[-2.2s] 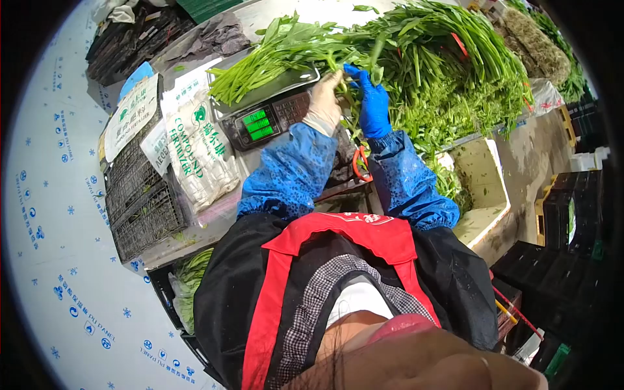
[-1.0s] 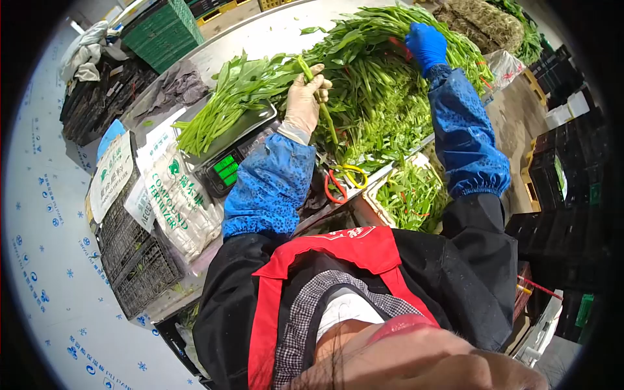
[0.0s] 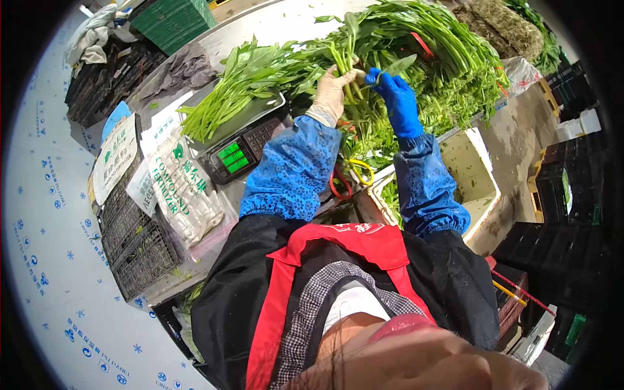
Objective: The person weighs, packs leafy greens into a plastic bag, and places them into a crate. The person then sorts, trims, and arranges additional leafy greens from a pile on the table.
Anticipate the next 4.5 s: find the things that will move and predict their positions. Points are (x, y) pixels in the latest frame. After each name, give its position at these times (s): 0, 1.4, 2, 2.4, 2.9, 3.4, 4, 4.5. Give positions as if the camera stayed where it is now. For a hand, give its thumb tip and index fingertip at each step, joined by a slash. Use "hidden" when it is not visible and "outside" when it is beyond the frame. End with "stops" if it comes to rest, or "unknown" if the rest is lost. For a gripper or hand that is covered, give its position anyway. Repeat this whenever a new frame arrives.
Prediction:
bunch of long-stemmed water spinach: (234, 88) (239, 86) (223, 93) (232, 85) (226, 91) (143, 154) (165, 191) (166, 192)
white printed fertilizer sack sheet: (185, 190) (185, 190) (185, 190) (185, 190) (185, 190) (185, 190) (183, 193) (172, 190)
left hand: (355, 72)/(356, 63) (218, 92)/(213, 77) (217, 113)/(200, 85) (218, 111)/(206, 90) (230, 99)/(231, 91) (151, 160)/(149, 155) (166, 212)/(158, 223) (163, 208)/(163, 206)
right hand: (385, 76)/(376, 75) (439, 179)/(440, 177) (253, 131)/(257, 114) (222, 114)/(241, 94) (229, 91)/(241, 85) (150, 156)/(161, 127) (194, 188)/(202, 176) (175, 190)/(181, 189)

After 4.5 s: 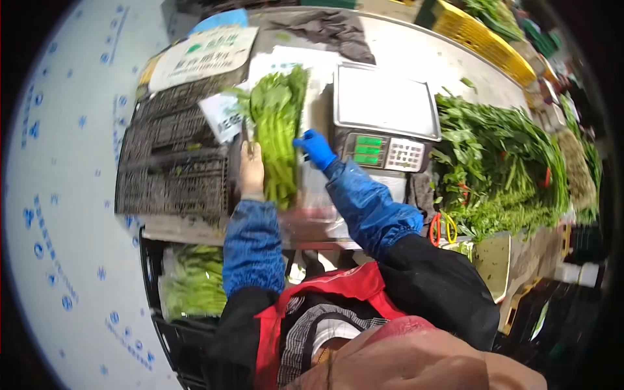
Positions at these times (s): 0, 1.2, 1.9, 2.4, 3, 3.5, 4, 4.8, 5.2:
bunch of long-stemmed water spinach: (276, 132) (271, 142) (368, 222) (373, 244) (368, 223) (369, 231) (343, 174) (322, 210) (314, 236)
white printed fertilizer sack sheet: (293, 136) (258, 169) (370, 247) (381, 266) (381, 257) (383, 265) (355, 218) (319, 228) (313, 224)
clear plastic vegetable bag: hidden hidden (273, 159) (280, 165) (279, 185) (292, 192) (333, 205) (317, 247) (314, 251)
left hand: (255, 145)/(249, 142) (290, 196)/(286, 179) (282, 175)/(278, 160) (309, 205)/(306, 201) (310, 205)/(307, 200) (337, 213)/(334, 207) (344, 239)/(332, 229) (243, 185)/(245, 186) (211, 163)/(215, 160)
right hand: (293, 138)/(299, 142) (277, 141)/(271, 141) (388, 247)/(385, 221) (395, 266)/(391, 241) (385, 249)/(386, 224) (374, 249)/(384, 212) (351, 196)/(353, 176) (385, 140)/(379, 119) (424, 193)/(418, 172)

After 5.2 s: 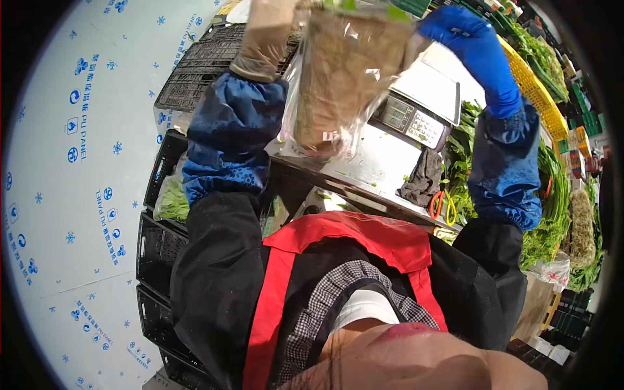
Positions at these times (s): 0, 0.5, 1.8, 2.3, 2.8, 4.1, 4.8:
bunch of long-stemmed water spinach: (349, 63) (339, 85) (369, 103) (372, 100) (377, 95) (386, 104) (402, 113)
white printed fertilizer sack sheet: (346, 78) (412, 4) hidden hidden hidden hidden hidden
clear plastic vegetable bag: (343, 86) (339, 85) (370, 95) (375, 98) (380, 94) (388, 94) (407, 106)
left hand: (315, 4)/(315, 7) outside/(325, 2) (385, 36)/(381, 36) (379, 67)/(383, 45) (368, 22)/(375, 27) (393, 28)/(370, 29) (423, 56)/(425, 55)

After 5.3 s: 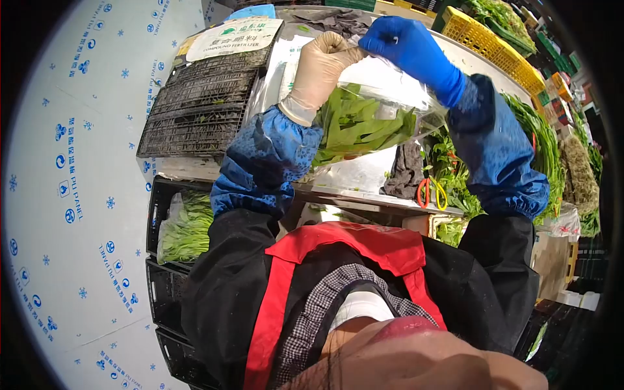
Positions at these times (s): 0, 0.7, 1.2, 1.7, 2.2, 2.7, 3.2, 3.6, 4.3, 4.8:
bunch of long-stemmed water spinach: (356, 127) (325, 105) (263, 86) (276, 111) (301, 150) (248, 200) (179, 205) hidden hidden hidden
white printed fertilizer sack sheet: hidden hidden (316, 115) (316, 115) (316, 115) (316, 115) (283, 113) (305, 106) (327, 122) (420, 123)
clear plastic vegetable bag: (359, 117) (328, 99) (264, 90) (281, 117) (304, 154) (248, 200) (179, 205) hidden hidden hidden
left hand: (362, 52)/(356, 51) (263, 27)/(286, 27) outside (221, 134)/(236, 131) (290, 190)/(293, 193) (247, 181)/(220, 175) (174, 211)/(164, 203) (199, 161)/(181, 169) (322, 118)/(311, 105) (461, 116)/(470, 100)
right hand: (370, 48)/(366, 42) (427, 121)/(420, 103) outside (341, 99)/(342, 106) (349, 162)/(354, 164) (217, 153)/(204, 152) (312, 115)/(325, 93) (328, 139)/(327, 143) (493, 204)/(487, 201) (557, 181)/(564, 177)

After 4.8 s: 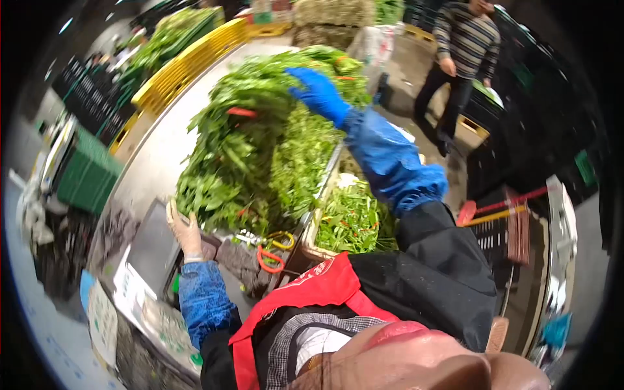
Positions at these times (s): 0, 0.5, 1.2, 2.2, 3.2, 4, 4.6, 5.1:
bunch of broad-leaved greens: hidden hidden hidden hidden (267, 69) (265, 70) (261, 66) (250, 67)
left hand: (189, 215)/(172, 202) (235, 249)/(221, 237) (239, 260)/(224, 249) (239, 260)/(225, 250) (273, 110)/(254, 80) (288, 106)/(271, 80) (286, 108)/(270, 82) (285, 108)/(268, 84)
right hand: (290, 91)/(289, 74) (286, 102)/(287, 85) (286, 102)/(287, 84) (285, 102)/(285, 85) (280, 82)/(284, 60) (284, 82)/(285, 71) (281, 73)/(276, 65) (273, 74)/(273, 65)

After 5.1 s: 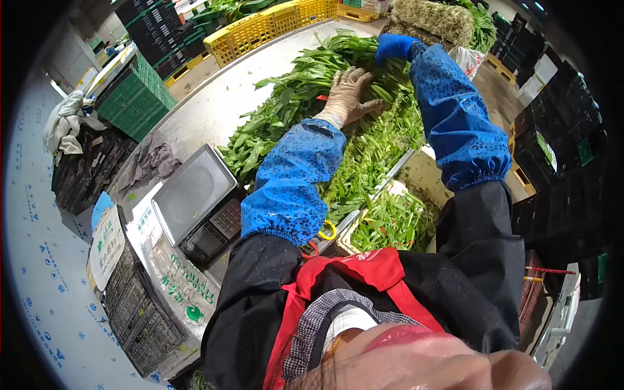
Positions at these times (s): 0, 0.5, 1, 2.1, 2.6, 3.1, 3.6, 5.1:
bunch of broad-leaved greens: (353, 49) (349, 39) (350, 23) (399, 118) (387, 131) (383, 128) (385, 129) (372, 137)
left hand: (381, 105)/(370, 74) (381, 94)/(372, 76) (388, 75)/(385, 70) (367, 110)/(399, 107) (390, 128)/(396, 126) (391, 142)/(397, 141) (405, 141)/(411, 142) (375, 128)/(388, 124)
right hand: (377, 65)/(377, 55) (375, 52)/(376, 41) (379, 33)/(374, 15) (427, 192)/(449, 171) (410, 199)/(428, 176) (414, 167)/(416, 154) (403, 192)/(408, 183) (405, 207)/(410, 192)

